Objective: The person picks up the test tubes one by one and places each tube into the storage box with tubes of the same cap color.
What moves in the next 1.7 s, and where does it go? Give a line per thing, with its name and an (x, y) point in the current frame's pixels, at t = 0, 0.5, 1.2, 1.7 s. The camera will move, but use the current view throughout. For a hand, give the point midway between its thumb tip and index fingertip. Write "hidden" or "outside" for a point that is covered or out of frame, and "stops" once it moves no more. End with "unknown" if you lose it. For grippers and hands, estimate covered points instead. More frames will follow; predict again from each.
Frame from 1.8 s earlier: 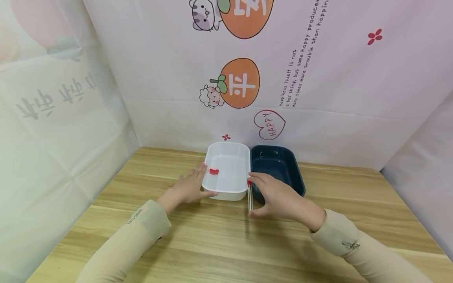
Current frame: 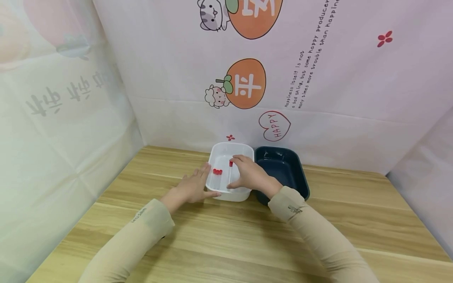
clear test tube with red cap: (230, 175) (226, 176) (224, 180) (223, 181)
right hand: (233, 174) (229, 176) (226, 180) (225, 182)

